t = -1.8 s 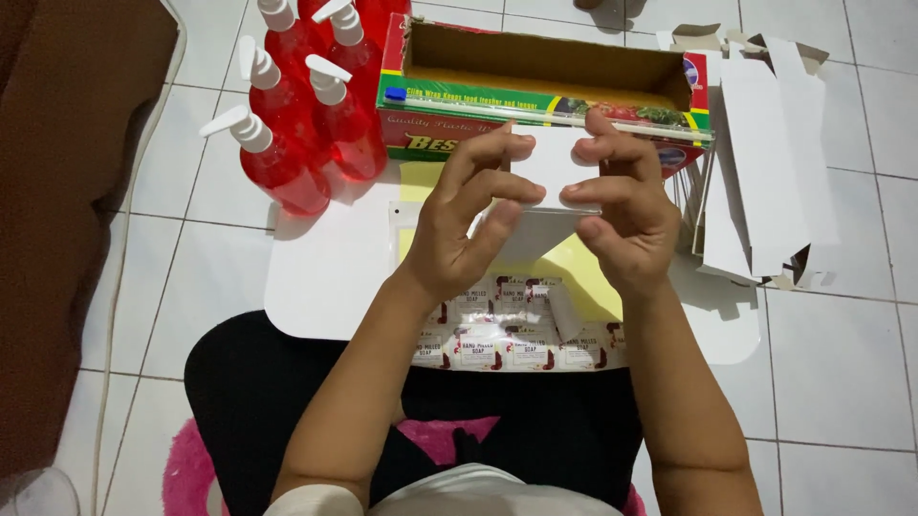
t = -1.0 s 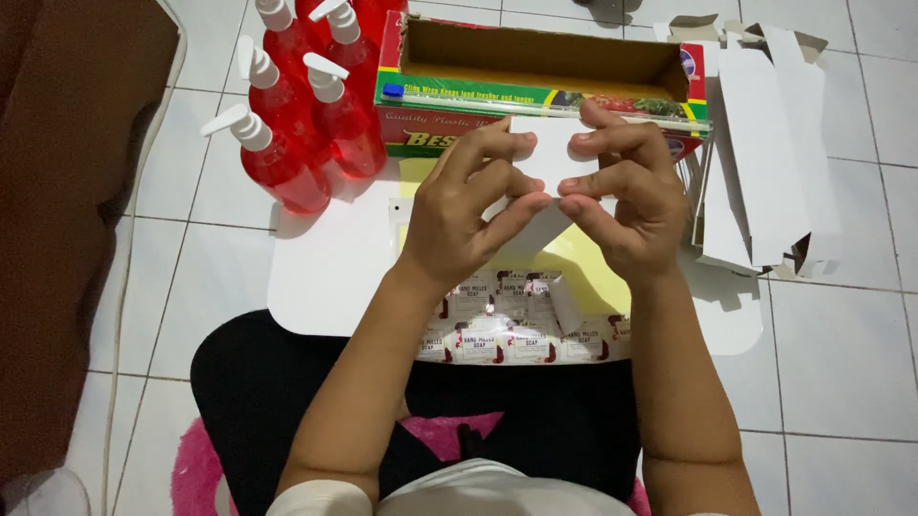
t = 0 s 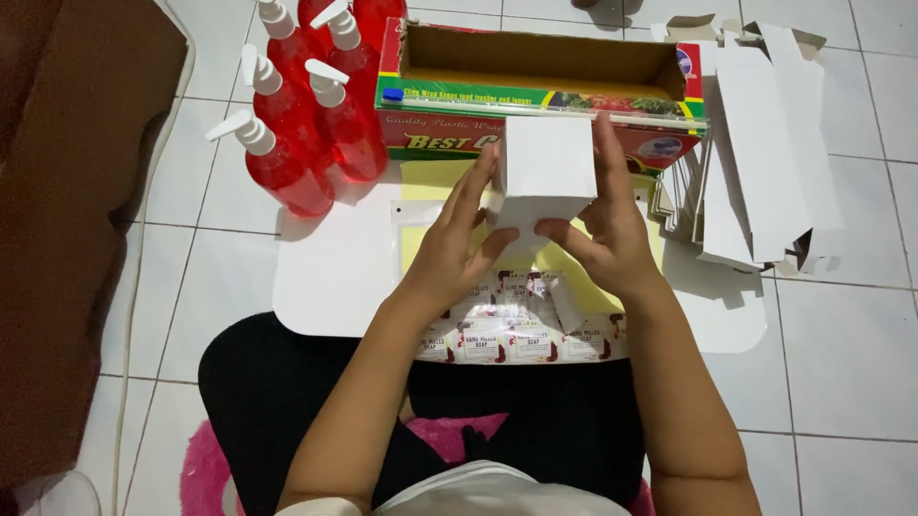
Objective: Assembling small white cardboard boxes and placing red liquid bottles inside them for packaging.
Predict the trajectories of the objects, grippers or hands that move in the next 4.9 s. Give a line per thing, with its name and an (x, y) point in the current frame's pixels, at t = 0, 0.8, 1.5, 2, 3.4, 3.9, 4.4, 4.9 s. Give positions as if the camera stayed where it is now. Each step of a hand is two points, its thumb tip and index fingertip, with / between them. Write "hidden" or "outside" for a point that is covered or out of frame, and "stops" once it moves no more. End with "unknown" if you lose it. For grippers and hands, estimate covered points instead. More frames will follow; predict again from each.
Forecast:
white cardboard box: (545, 186) (544, 184) (539, 183) (539, 181) (548, 174) (533, 153) (550, 134) (465, 206)
left hand: (518, 225)/(494, 147) (505, 241)/(487, 174) (518, 239)/(483, 159) (514, 244)/(485, 165) (508, 243)/(491, 168) (505, 241)/(484, 166) (507, 244)/(485, 177) (484, 289)/(473, 253)
right hand: (540, 220)/(608, 113) (540, 241)/(554, 177) (530, 249)/(536, 188) (538, 253)/(531, 205) (529, 253)/(538, 201) (516, 240)/(541, 191) (515, 255)/(536, 193) (493, 284)/(507, 204)

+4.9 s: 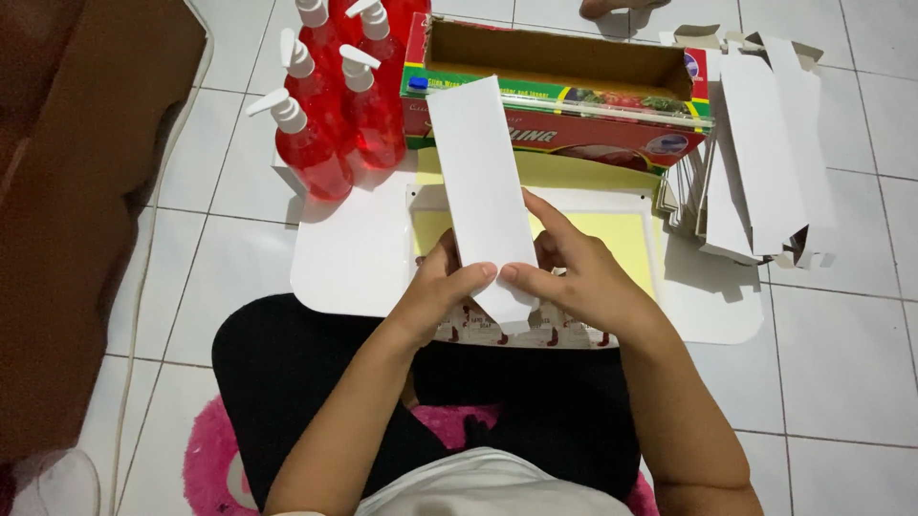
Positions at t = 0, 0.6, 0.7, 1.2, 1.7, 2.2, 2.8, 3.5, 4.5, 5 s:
white cardboard box: (483, 193) (510, 244) (513, 242) (504, 227) (524, 200) (532, 177) (536, 181) (532, 192) (527, 189) (504, 186)
left hand: (502, 273)/(488, 242) (471, 279)/(498, 266) (466, 255)/(496, 263) (465, 297)/(447, 187) (516, 230)/(479, 133) (520, 202)/(505, 143) (525, 207)/(520, 156) (532, 211)/(522, 174) (549, 199)/(536, 134) (524, 226)/(496, 147)
right hand: (509, 271)/(523, 194) (561, 312)/(508, 263) (539, 310)/(509, 254) (490, 280)/(508, 215) (510, 247)/(530, 166) (519, 229)/(567, 105) (577, 105)/(561, 75) (542, 149)/(547, 119) (559, 156)/(557, 128) (526, 265)/(522, 186)

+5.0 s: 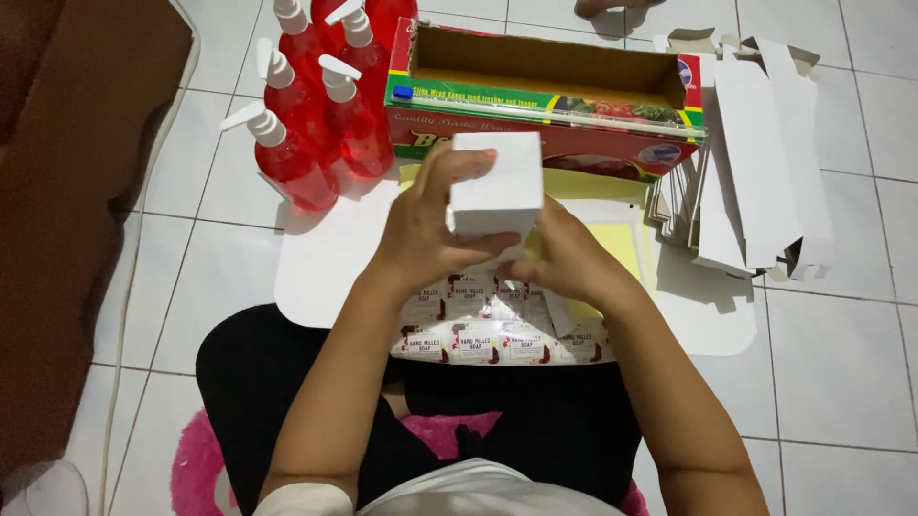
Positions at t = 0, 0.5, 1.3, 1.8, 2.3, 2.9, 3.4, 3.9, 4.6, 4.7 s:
white cardboard box: (495, 198) (440, 196) (525, 168) (529, 171) (517, 177) (450, 182) (205, 157) (208, 178) (308, 224) (318, 226)
left hand: (514, 239)/(486, 161) (412, 201)/(355, 176) (452, 198)/(491, 238) (465, 194)/(466, 243) (454, 197)/(440, 183) (434, 290)/(402, 204) (284, 255)/(229, 171) (283, 225)/(241, 176) (343, 247)/(322, 206) (345, 255)/(330, 218)
right hand: (518, 276)/(513, 197) (529, 284)/(560, 151) (518, 204)/(578, 111) (518, 210)/(595, 117) (503, 228)/(559, 138) (433, 246)/(490, 144) (178, 212)/(141, 117) (206, 207)/(149, 132) (311, 210)/(299, 187) (317, 210)/(310, 191)

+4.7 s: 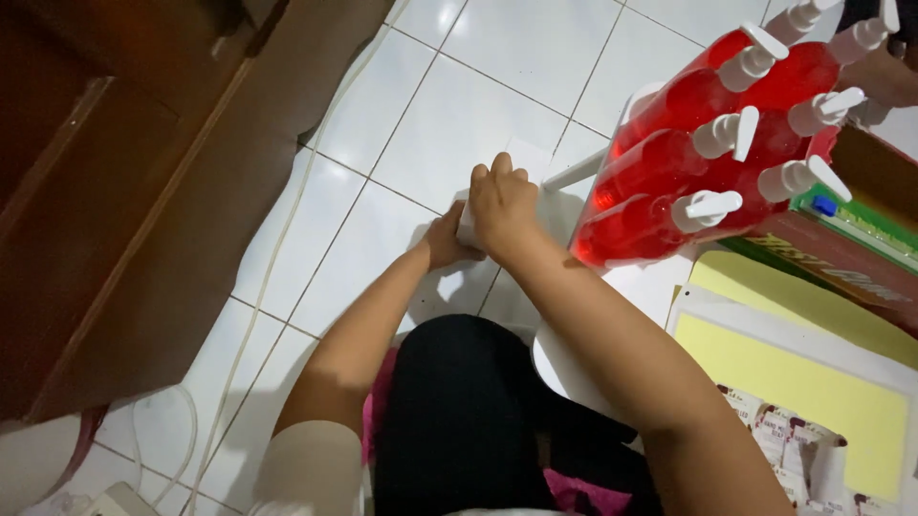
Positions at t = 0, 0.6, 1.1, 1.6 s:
left hand: (483, 259)/(474, 211) (486, 260)/(474, 209) (496, 242)/(474, 196) (435, 161)/(439, 151)
right hand: (494, 213)/(493, 189) (500, 213)/(500, 193) (478, 233)/(489, 199) (461, 205)/(460, 202)

